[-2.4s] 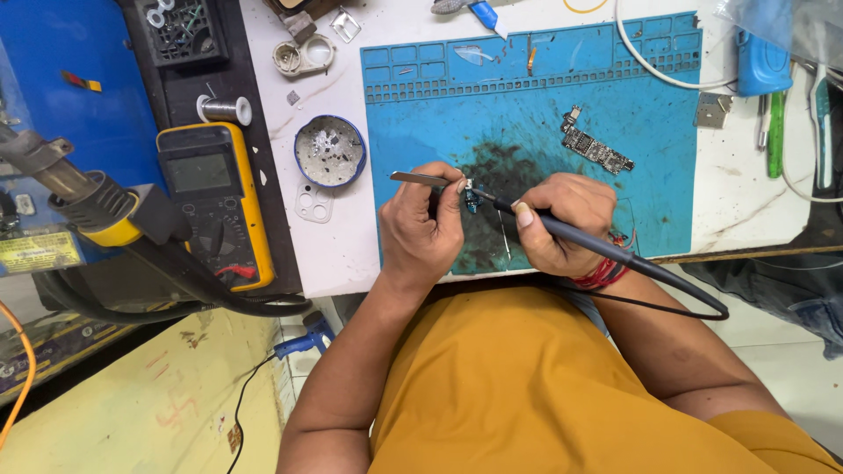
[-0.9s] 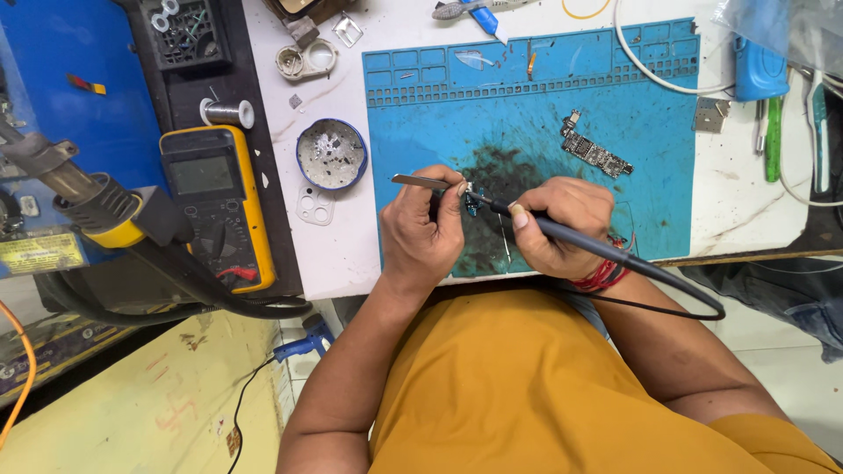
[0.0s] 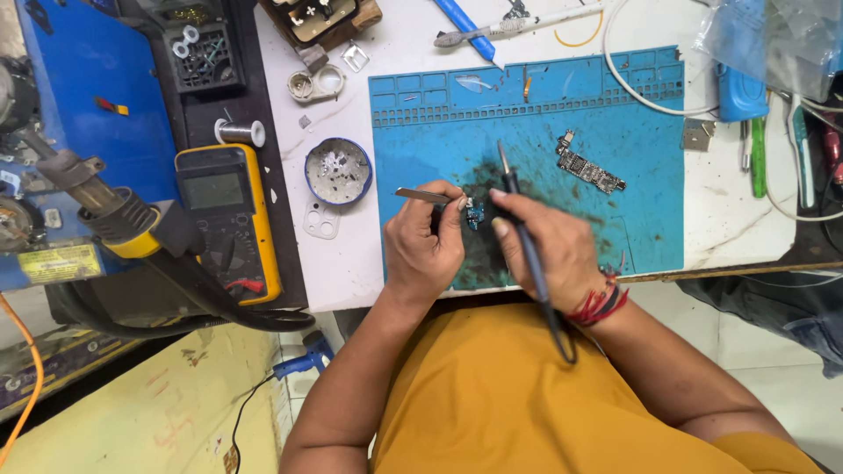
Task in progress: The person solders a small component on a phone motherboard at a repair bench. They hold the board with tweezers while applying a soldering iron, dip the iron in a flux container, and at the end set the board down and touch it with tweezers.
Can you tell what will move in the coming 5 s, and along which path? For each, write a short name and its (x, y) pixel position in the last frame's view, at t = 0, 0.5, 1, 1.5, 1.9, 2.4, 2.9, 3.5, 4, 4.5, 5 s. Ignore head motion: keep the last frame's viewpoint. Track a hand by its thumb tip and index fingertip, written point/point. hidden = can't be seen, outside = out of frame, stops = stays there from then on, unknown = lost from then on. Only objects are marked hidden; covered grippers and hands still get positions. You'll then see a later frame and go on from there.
soldering iron: (526, 240) (517, 262) (563, 250) (553, 254) (552, 255) (553, 253) (552, 251) (553, 251) (558, 237) (493, 178) (337, 108)
metal tweezers: (429, 198) (426, 196) (428, 201) (429, 201) (429, 202) (428, 201) (428, 199) (426, 199) (410, 190) (337, 242) (353, 352)
left hand: (457, 196)/(453, 190) (457, 196)/(451, 191) (460, 197)/(454, 191) (462, 199)/(456, 196) (461, 199)/(455, 195) (461, 198)/(455, 195) (460, 196)/(454, 193) (459, 197)/(453, 193) (451, 191)/(444, 184) (377, 238)/(371, 224) (387, 336)/(374, 328)
right hand: (501, 224)/(500, 199) (487, 250)/(500, 216) (526, 223)/(527, 220) (517, 233)/(522, 229) (517, 233)/(520, 230) (517, 230)/(521, 229) (517, 227)/(520, 226) (518, 226)/(522, 226) (524, 211)/(530, 204) (456, 163)/(456, 134) unknown

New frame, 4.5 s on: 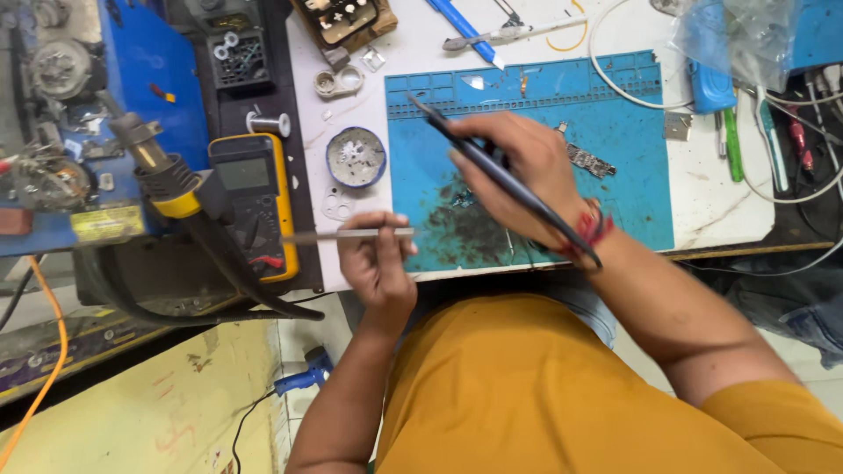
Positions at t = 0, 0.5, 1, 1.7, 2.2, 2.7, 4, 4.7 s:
soldering iron: (495, 171) (357, 106) (184, 25) stops
metal tweezers: (350, 236) (363, 343) (374, 314) (460, 159) (490, 149) (439, 154) (595, 176) (552, 188)
long black phone motherboard: (587, 161) (587, 161) (587, 161) (587, 161) (587, 161) (587, 161) (479, 166) (487, 132)
left hand: (387, 232)/(382, 219) (396, 326)/(383, 319) (410, 307)/(400, 293) (472, 174)/(466, 160) (483, 176)/(476, 165) (453, 170)/(448, 163) (504, 215)/(447, 157) (431, 194)/(380, 153)

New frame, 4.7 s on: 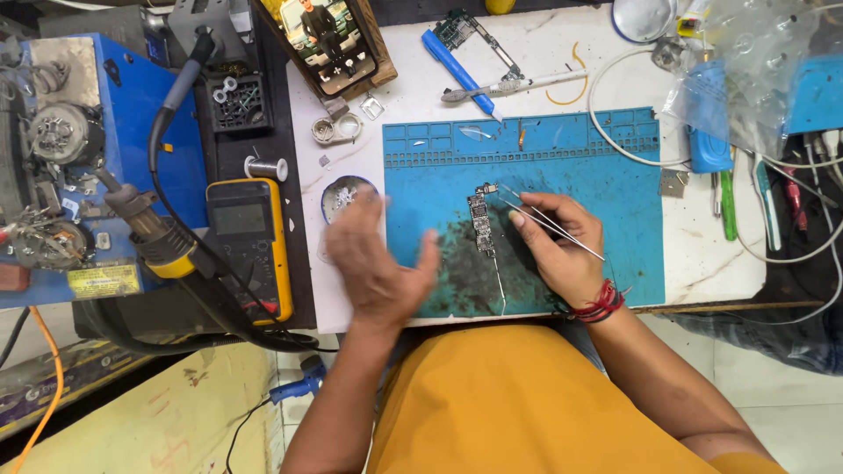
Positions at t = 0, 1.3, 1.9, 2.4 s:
metal tweezers: (551, 226) (537, 253) (545, 244) (556, 220)
round blue flux container: (348, 200) (470, 232) (471, 231) (353, 167)
left hand: (429, 231)/(379, 192) (489, 255)/(448, 200) (489, 255)/(448, 201) (381, 186)/(305, 150)
right hand: (518, 221)/(524, 200) (507, 239)/(512, 226) (518, 236)/(521, 223) (531, 217)/(536, 205)

